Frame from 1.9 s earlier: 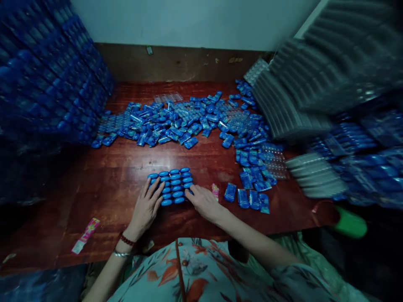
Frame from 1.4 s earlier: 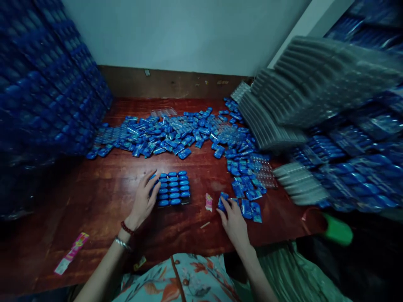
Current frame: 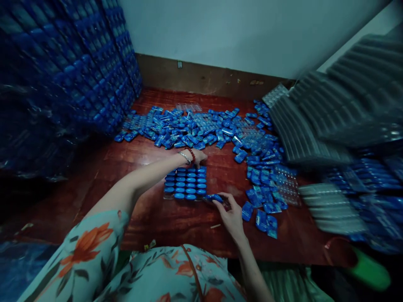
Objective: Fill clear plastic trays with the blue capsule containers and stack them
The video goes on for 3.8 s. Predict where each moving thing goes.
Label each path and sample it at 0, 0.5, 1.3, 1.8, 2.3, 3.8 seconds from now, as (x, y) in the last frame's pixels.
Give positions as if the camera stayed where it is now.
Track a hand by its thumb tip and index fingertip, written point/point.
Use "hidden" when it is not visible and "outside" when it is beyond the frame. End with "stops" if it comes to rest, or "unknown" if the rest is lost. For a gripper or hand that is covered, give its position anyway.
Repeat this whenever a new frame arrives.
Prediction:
blue capsule container: (214, 198) (233, 218) (232, 186) (204, 201) (201, 192) hidden
blue capsule container: hidden hidden hidden (193, 149) (165, 200) (169, 191)
left hand: (203, 165)/(203, 162) (180, 149)/(179, 146) (209, 165)/(213, 158) (188, 149)/(191, 146) (157, 204)/(163, 197) (164, 195)/(172, 190)
right hand: (215, 200)/(218, 195) (238, 219)/(244, 211) (236, 183)/(236, 181) (213, 204)/(202, 199) (205, 201)/(197, 197) (201, 196)/(198, 187)

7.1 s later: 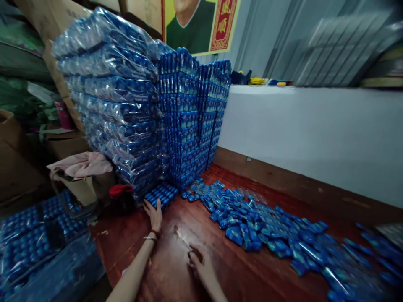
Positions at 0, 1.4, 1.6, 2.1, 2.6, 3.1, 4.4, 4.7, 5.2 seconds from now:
clear plastic tray: hidden (310, 265) (287, 269) outside outside stops
blue capsule container: hidden hidden hidden (212, 230) (216, 236) (202, 235) (206, 265) stops
blue capsule container: (186, 195) (186, 195) (186, 195) (186, 195) (186, 195) (186, 195) hidden (188, 211) (197, 246)
blue capsule container: hidden hidden hidden hidden (223, 231) (225, 251) stops
left hand: (157, 201)/(144, 201) (213, 185)/(208, 179) (221, 188)/(216, 184) (213, 211)/(214, 207) (216, 239)/(219, 234) (199, 233)/(197, 238) unknown

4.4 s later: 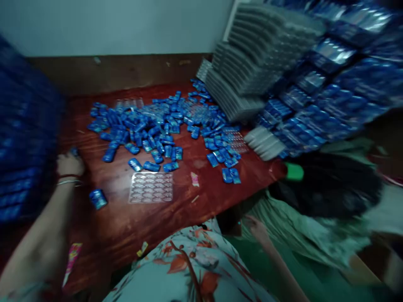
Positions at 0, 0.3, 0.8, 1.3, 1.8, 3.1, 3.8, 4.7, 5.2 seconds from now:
clear plastic tray: (151, 187) (151, 187) (151, 187) (147, 193) (152, 206) (149, 208) (149, 207) (147, 208) (149, 205)
blue capsule container: (98, 199) (98, 199) (98, 199) (98, 199) (111, 199) hidden (140, 192) stops
blue capsule container: hidden (79, 176) (116, 185) (116, 189) (111, 203) (110, 206) (110, 206) (110, 206) (108, 200)
blue capsule container: (151, 166) (151, 166) (147, 166) (153, 180) (160, 197) (163, 185) (151, 185) (154, 187) (156, 188)
right hand: (248, 217)/(247, 217) (256, 182)/(255, 175) (149, 170)/(144, 162) (159, 187)/(150, 183) (164, 199)/(149, 202) (155, 189)/(152, 184) (150, 185)/(143, 183) (151, 187)/(148, 192) (135, 171)/(137, 166)

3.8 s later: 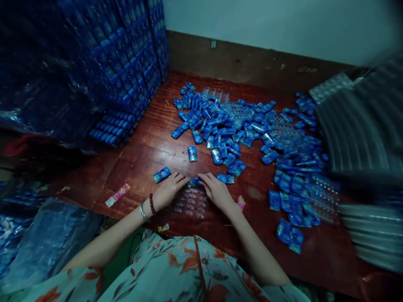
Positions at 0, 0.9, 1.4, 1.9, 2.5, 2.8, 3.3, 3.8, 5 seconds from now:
blue capsule container: (162, 174) (162, 174) (164, 170) (153, 179) (188, 190) (192, 191) (194, 189) (193, 186) (193, 186)
blue capsule container: (192, 154) (192, 154) (192, 152) (217, 174) (200, 191) (200, 191) (201, 190) stops
blue capsule container: (225, 179) (225, 179) (225, 179) (225, 179) (225, 179) (225, 179) (225, 179) (223, 178) (221, 197)
blue capsule container: (178, 132) (178, 132) (178, 132) (178, 132) (178, 132) (178, 132) (178, 132) (178, 132) (169, 184)
left hand: (181, 185)/(191, 180) (184, 186)/(192, 179) (168, 172)/(167, 162) (157, 179)/(158, 176) (178, 195)/(189, 188) (180, 199)/(191, 190) (183, 195)/(193, 189) (180, 141)/(177, 139) (166, 186)/(168, 181)
right hand: (201, 181)/(195, 175) (199, 183)/(193, 184) (195, 159)/(197, 155) (215, 172)/(215, 165) (204, 195)/(196, 191) (203, 194)/(196, 191) (201, 192)/(196, 189) (229, 181)/(219, 173) (223, 200)/(222, 196)

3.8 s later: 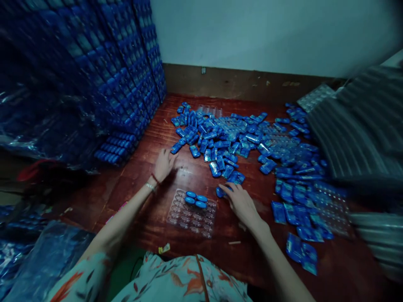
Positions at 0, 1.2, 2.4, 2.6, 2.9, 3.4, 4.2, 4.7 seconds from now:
blue capsule container: (222, 191) (221, 212) (199, 226) (198, 217) (199, 217) (201, 214) (204, 210) (204, 210)
blue capsule container: (177, 148) (167, 200) (178, 211) (183, 211) (186, 210) (189, 210) (196, 209) (196, 209)
left hand: (177, 157)/(175, 155) (165, 203)/(167, 198) (171, 220)/(180, 213) (175, 222)/(186, 214) (180, 225)/(190, 214) (188, 214)/(196, 208) (217, 164)/(219, 156) (177, 187)/(178, 178)
right hand: (229, 195)/(218, 187) (222, 216)/(221, 211) (204, 231)/(199, 226) (204, 221)/(197, 217) (206, 220)/(200, 218) (201, 212)/(195, 212) (215, 170)/(216, 161) (221, 192)/(218, 186)

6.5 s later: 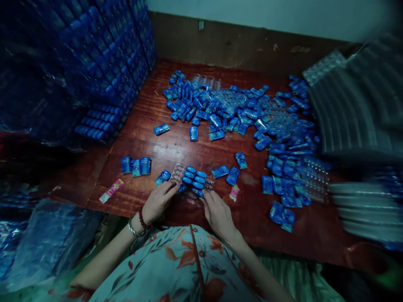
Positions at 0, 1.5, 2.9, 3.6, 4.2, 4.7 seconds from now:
blue capsule container: (163, 178) (180, 191) (185, 190) stops
blue capsule container: (220, 172) (206, 198) (197, 193) stops
blue capsule container: (145, 166) (145, 166) (152, 167) (159, 194) (182, 199) (187, 199)
blue capsule container: (232, 176) (232, 176) (232, 176) (234, 175) (199, 199) (192, 200)
left hand: (174, 192)/(183, 186) (175, 194)/(181, 190) (153, 171)/(151, 162) (155, 199)/(159, 187) (173, 203)/(183, 196) (184, 206)/(185, 206)
right hand: (205, 199)/(200, 192) (211, 203)/(206, 194) (242, 188)/(240, 176) (233, 188)/(224, 174) (208, 207)/(203, 201) (200, 203)/(191, 199)

